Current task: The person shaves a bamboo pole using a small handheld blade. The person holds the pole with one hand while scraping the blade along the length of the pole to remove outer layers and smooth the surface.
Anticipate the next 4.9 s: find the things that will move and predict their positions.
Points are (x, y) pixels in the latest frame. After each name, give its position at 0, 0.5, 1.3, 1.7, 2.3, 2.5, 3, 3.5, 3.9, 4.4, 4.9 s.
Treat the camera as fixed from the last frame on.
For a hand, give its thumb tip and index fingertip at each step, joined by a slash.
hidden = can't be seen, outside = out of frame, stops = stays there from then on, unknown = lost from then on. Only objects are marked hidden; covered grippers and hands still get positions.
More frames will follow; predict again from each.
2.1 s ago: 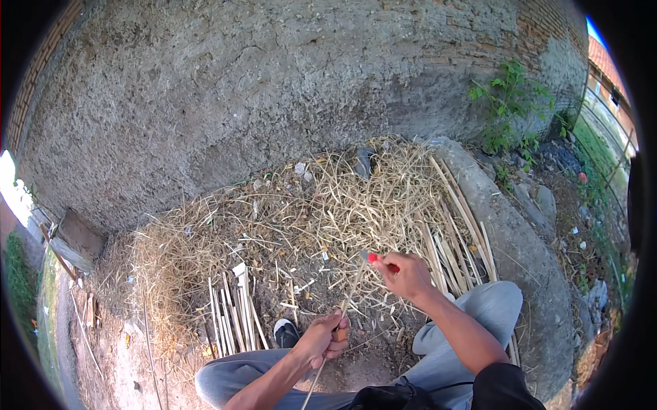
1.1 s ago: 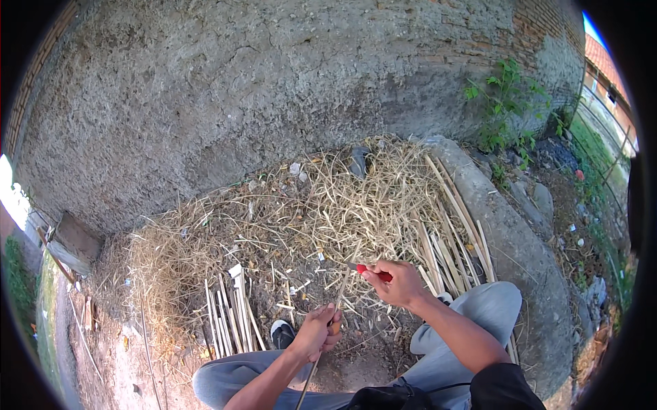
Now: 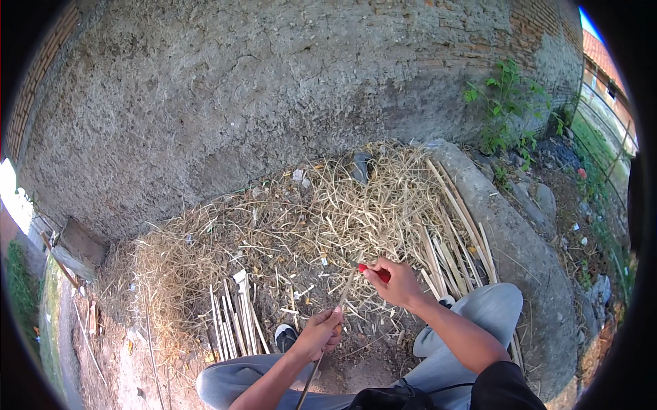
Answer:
long flat bamboo strip: (316, 366) (316, 367) (319, 362) (320, 363) (321, 367) (321, 374) (309, 372) (316, 380) (305, 369) (311, 373) (304, 368)
red utility knife: (373, 271) (369, 276) (378, 266) (372, 272) (372, 273) (404, 245) (372, 280) (405, 248) (374, 271) (374, 273) (381, 261)
left hand: (338, 306)/(340, 323) (341, 309)/(338, 323) (333, 303)/(344, 311) (336, 304)/(344, 313) (342, 310)/(348, 320) (344, 319)/(350, 330) (338, 313)/(343, 323) (347, 327)/(349, 337) (330, 309)/(335, 317) (340, 313)/(342, 319) (333, 312)/(337, 322)
right hand: (367, 272)/(375, 274) (364, 279)/(373, 280) (375, 266)/(380, 273) (366, 275)/(372, 277) (368, 276)/(376, 276) (397, 246)/(405, 250) (365, 283)/(377, 282) (399, 250)/(407, 257) (367, 273)/(377, 274) (368, 275)/(377, 275) (375, 262)/(384, 265)

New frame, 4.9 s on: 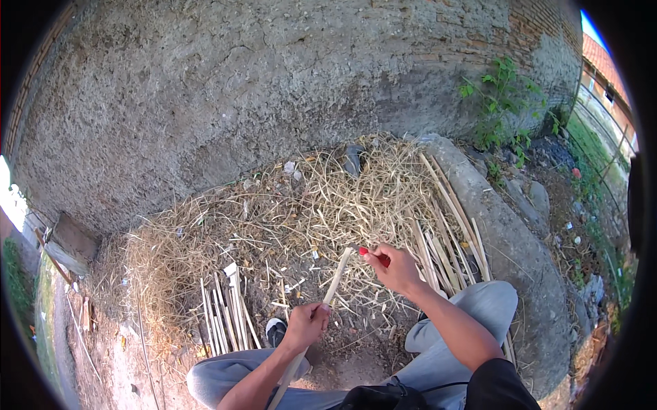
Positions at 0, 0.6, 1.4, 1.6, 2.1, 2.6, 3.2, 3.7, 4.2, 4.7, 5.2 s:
long flat bamboo strip: (296, 364) (303, 366) (299, 360) (316, 353) (335, 342) (350, 315) (349, 307) (345, 302) (339, 305) stops
red utility knife: (374, 256) (365, 270) (386, 256) (377, 275) (380, 271) (400, 250) (383, 267) (383, 259) (370, 285) (370, 282) (371, 273)
left hand: (325, 308)/(329, 317) (330, 305)/(335, 315) (324, 300)/(331, 309) (342, 302)/(350, 307) (347, 319)/(353, 318) (347, 333)/(354, 330) (343, 315)/(350, 317) (340, 310)/(351, 322) (341, 301)/(348, 312) (341, 307)/(345, 319) (335, 315)/(338, 327)
right hand: (367, 257)/(376, 261) (359, 273)/(368, 273) (364, 261)/(368, 260) (356, 274)/(355, 277) (359, 268)/(368, 279) (381, 244)/(380, 252) (365, 261)/(365, 270) (364, 266)/(366, 268) (374, 285)/(375, 285) (373, 283)/(373, 280) (374, 273)/(374, 273)

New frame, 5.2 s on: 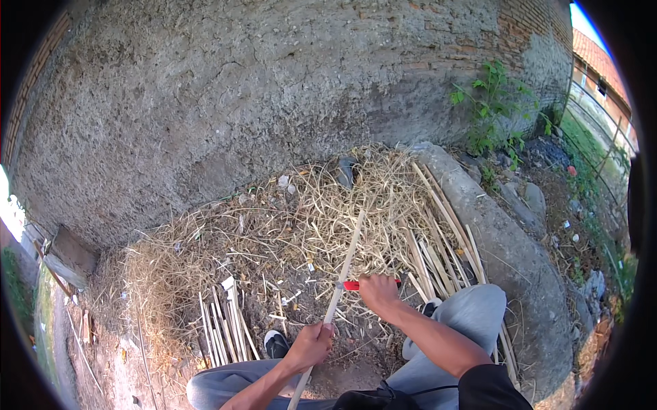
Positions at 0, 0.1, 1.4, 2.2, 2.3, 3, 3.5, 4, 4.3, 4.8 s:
long flat bamboo strip: (331, 313) (335, 324) (330, 300) (329, 311) (329, 312) (339, 336) (321, 306) (341, 306) (354, 289) (356, 279)
red utility knife: (364, 285) (379, 272) (360, 279) (371, 268) (371, 268) (414, 239) (376, 272) (369, 284) (389, 259) (373, 279)
left hand: (329, 327)/(333, 338) (330, 335)/(332, 347) (321, 318)/(330, 321) (318, 337)/(322, 341) (317, 339)/(322, 342) (323, 362)/(326, 364) (312, 322)/(322, 326) (334, 324)/(341, 319) (332, 340)/(339, 339) (332, 329)/(340, 328)
right hand: (367, 285)/(368, 285) (380, 277)/(381, 279) (353, 283)/(359, 279) (363, 269)/(369, 272) (363, 268)/(370, 270) (407, 241)/(411, 243) (358, 266)/(357, 273) (348, 289)/(350, 293) (371, 255)/(371, 262) (351, 285)/(353, 288)

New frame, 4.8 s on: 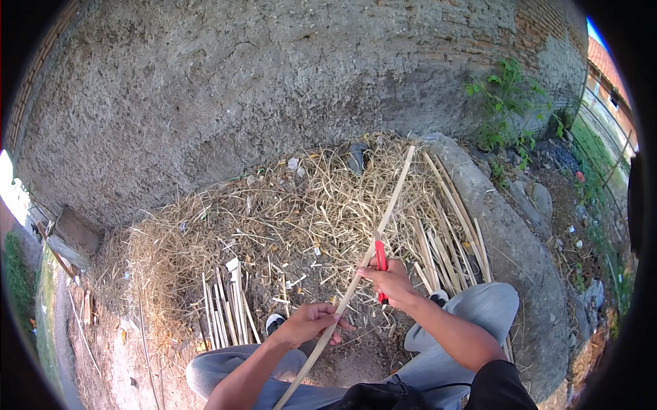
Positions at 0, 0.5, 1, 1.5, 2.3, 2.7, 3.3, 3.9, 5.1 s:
long flat bamboo strip: (364, 263) (365, 260) (351, 262) (354, 247) (352, 258) (345, 263) (343, 297) (333, 286) (337, 243)
red utility knife: (382, 264) (376, 271) (362, 283) (358, 297) (369, 270) (366, 264) (403, 229) (393, 252) (449, 217)
left hand: (338, 313)/(345, 313) (329, 301)/(341, 306) (328, 312)/(339, 319) (329, 304)/(337, 314) (327, 322)/(332, 335) (321, 326)/(324, 338) (278, 386)/(280, 393) (274, 389)/(282, 393) (238, 287)/(225, 278)
right hand: (359, 269)/(361, 272) (353, 279)/(355, 279) (360, 284)/(359, 266) (351, 300)/(353, 293) (362, 272)/(363, 266) (361, 266)/(361, 260) (400, 231)/(403, 229) (382, 240)/(375, 244) (440, 195)/(429, 201)

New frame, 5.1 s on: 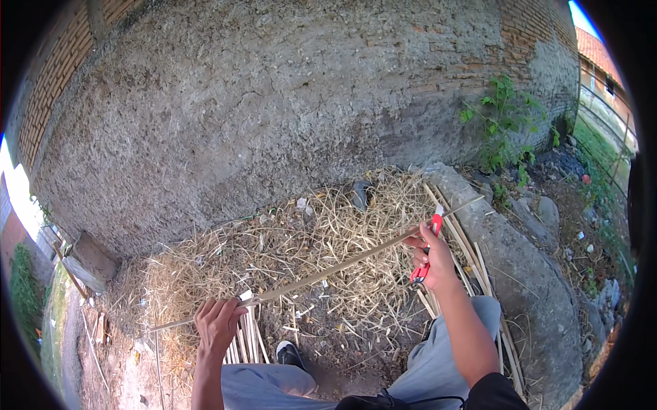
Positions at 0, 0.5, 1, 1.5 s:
long flat bamboo strip: (328, 272) (344, 262) (333, 269) (331, 282)
red utility knife: (430, 244) (454, 233) (453, 244) (464, 242)
left hand: (246, 308)/(236, 301) (254, 298)/(250, 297) (248, 300)/(251, 299) (259, 301)/(247, 303)
right hand: (420, 226)/(411, 232) (454, 212)/(448, 209) (450, 221)/(445, 223) (466, 220)/(457, 218)

